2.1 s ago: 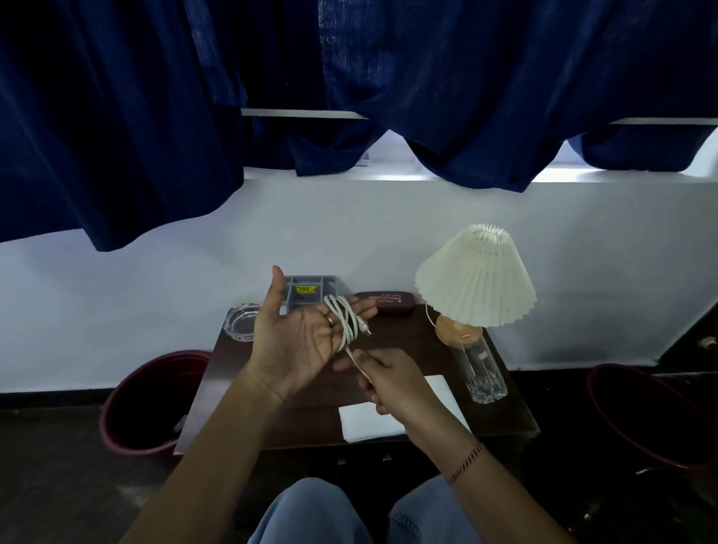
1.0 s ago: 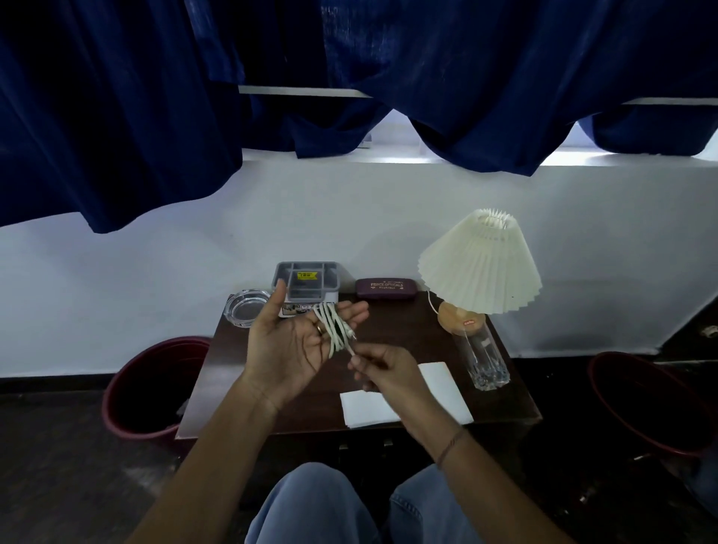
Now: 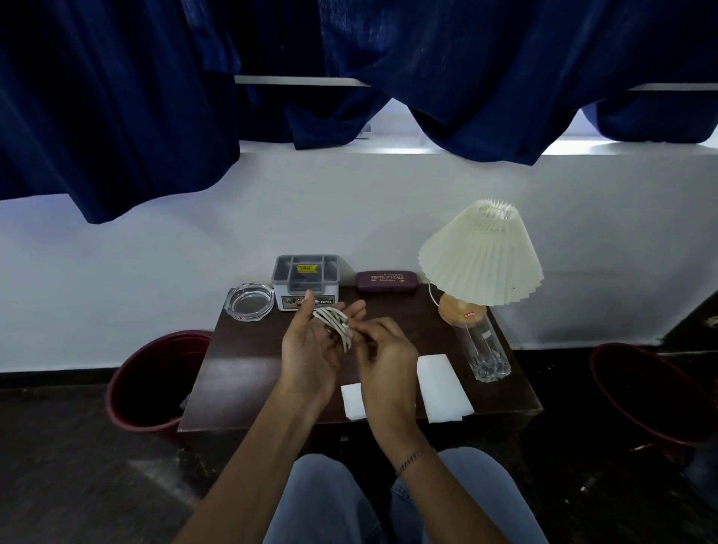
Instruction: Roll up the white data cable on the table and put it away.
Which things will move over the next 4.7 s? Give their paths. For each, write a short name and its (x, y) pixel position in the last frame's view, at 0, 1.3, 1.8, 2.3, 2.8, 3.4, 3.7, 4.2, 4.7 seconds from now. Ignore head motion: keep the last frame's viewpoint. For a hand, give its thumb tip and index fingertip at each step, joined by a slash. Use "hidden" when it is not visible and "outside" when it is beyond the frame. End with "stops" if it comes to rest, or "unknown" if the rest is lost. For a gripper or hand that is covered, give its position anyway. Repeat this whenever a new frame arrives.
white data cable: (334, 324) (345, 319) (354, 325) (338, 331) (339, 358) (365, 343) (384, 314) (384, 294) (377, 288)
folded white tissue: (355, 400) (355, 400) (355, 400) (355, 400) (355, 400) (355, 400) (355, 400) (355, 400) (379, 400)
left hand: (309, 291)/(347, 303) (351, 324)/(363, 313) (348, 315)/(366, 308) (326, 302)/(348, 313) (334, 326)/(327, 353) (348, 318)/(351, 336) (367, 314)/(370, 312) (372, 302)/(375, 307) (390, 371)/(383, 356)
right hand: (353, 331)/(348, 318) (358, 331)/(359, 330) (363, 330)/(386, 312) (358, 329)/(401, 309) (346, 365)/(340, 365) (373, 349)/(371, 346) (391, 321)/(394, 317) (395, 297)/(397, 293) (404, 290)/(400, 287)

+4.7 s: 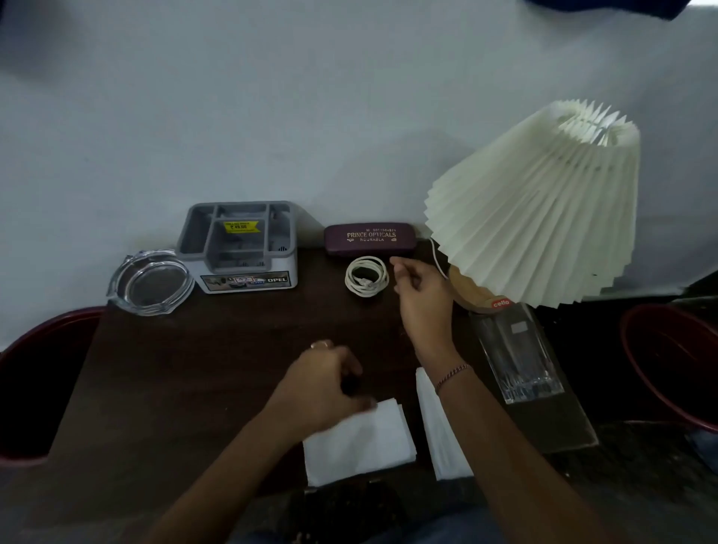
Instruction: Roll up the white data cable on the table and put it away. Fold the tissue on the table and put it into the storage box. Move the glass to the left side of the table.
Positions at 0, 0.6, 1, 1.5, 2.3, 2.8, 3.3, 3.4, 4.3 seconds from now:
folded white tissue: (359, 444) (324, 349) (290, 203) (277, 217) stops
folded white tissue: (441, 432) (441, 432) (441, 432) (441, 432) (457, 420) (348, 345) (196, 213) (165, 188) (185, 219)
left hand: (376, 400)/(366, 370) (325, 338)/(307, 309) (272, 215)/(271, 189) (261, 202)/(260, 190) (317, 352)/(318, 338) (339, 345)/(320, 322) (197, 210)/(178, 199) (170, 188)/(152, 187) (204, 285)/(174, 268)
right hand: (398, 264)/(391, 256) (368, 298)/(364, 293) (313, 157)/(311, 180) (277, 165)/(293, 187) (422, 410)/(423, 367) (344, 333)/(344, 300) (271, 209)/(276, 188) (269, 214)/(269, 193) (501, 388)/(544, 356)

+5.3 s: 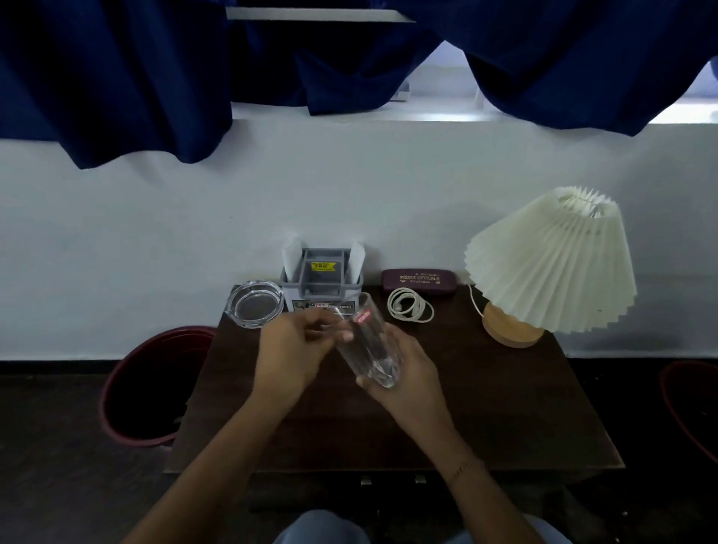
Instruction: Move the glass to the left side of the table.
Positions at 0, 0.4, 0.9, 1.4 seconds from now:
clear drinking glass: (366, 342) (242, 286) (243, 280) (253, 283)
left hand: (348, 337)/(347, 325) (241, 291)/(236, 290) (236, 279)/(235, 274) (248, 295)/(236, 258)
right hand: (357, 379)/(381, 321) (308, 362)/(328, 311) (330, 363)/(331, 327) (340, 355)/(338, 325)

